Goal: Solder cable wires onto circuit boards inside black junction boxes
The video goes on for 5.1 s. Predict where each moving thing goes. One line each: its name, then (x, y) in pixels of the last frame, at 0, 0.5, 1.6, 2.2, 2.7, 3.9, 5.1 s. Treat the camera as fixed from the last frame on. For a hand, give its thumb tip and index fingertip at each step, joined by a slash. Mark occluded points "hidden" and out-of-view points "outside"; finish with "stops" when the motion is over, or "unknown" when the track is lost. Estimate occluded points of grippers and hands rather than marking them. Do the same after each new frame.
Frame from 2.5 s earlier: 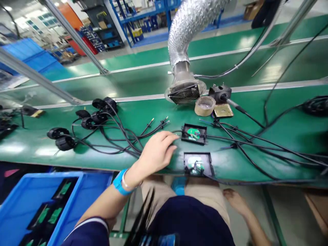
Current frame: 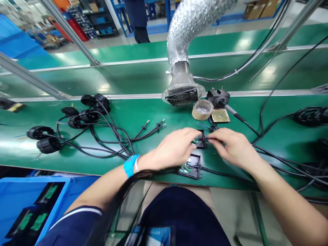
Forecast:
black junction box with green circuit board: (189, 166) (189, 166) (189, 166) (189, 166) (179, 167) (183, 160) (183, 159)
black junction box with green circuit board: (196, 139) (188, 140) (187, 138) (193, 140) stops
left hand: (193, 148)/(200, 137) (181, 144)/(183, 134) (173, 135)/(173, 139) (177, 140)/(177, 142) (178, 183)/(176, 166) (176, 167)/(171, 164) (167, 156)/(170, 160)
right hand: (210, 142)/(206, 141) (194, 137)/(193, 138) (182, 138)/(182, 140) (175, 146)/(181, 133) (183, 170)/(179, 166) (178, 163)/(180, 166) (178, 157)/(179, 164)

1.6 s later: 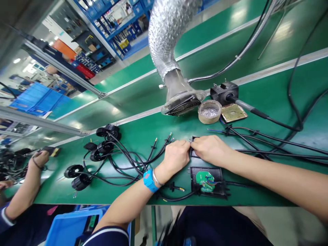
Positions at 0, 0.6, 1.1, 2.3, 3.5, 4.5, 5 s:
black junction box with green circuit board: (208, 182) (208, 182) (201, 185) (203, 175) (203, 174) (212, 178) (212, 182)
black junction box with green circuit board: (201, 146) (209, 148) stops
left hand: (185, 147)/(186, 151) (191, 152)/(192, 153) (205, 207)/(197, 186) (197, 186)/(191, 183) (185, 174)/(189, 177) (194, 182)/(196, 181) (194, 185)/(196, 175)
right hand: (196, 148)/(196, 150) (190, 160)/(193, 144) (207, 190)/(201, 184) (198, 180)/(202, 182) (196, 174)/(200, 180) (196, 198)/(198, 179) (230, 196)/(223, 177)

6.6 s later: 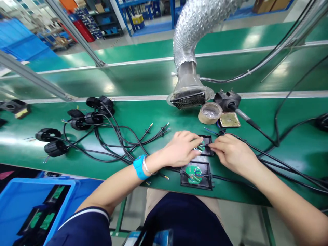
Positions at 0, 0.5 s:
left hand: (200, 151)/(203, 140) (184, 144)/(184, 144)
right hand: (213, 146)/(209, 146) (183, 154)/(188, 141)

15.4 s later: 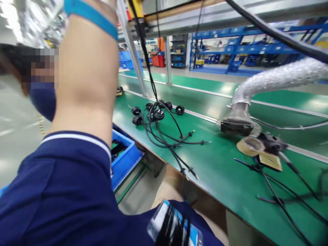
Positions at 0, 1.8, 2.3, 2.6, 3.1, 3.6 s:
black cable with round socket: hidden hidden (160, 103) (146, 100) (122, 96) (132, 99)
black cable assembly with round sockets: hidden (180, 103) (192, 84) (201, 77) (212, 67) (192, 74)

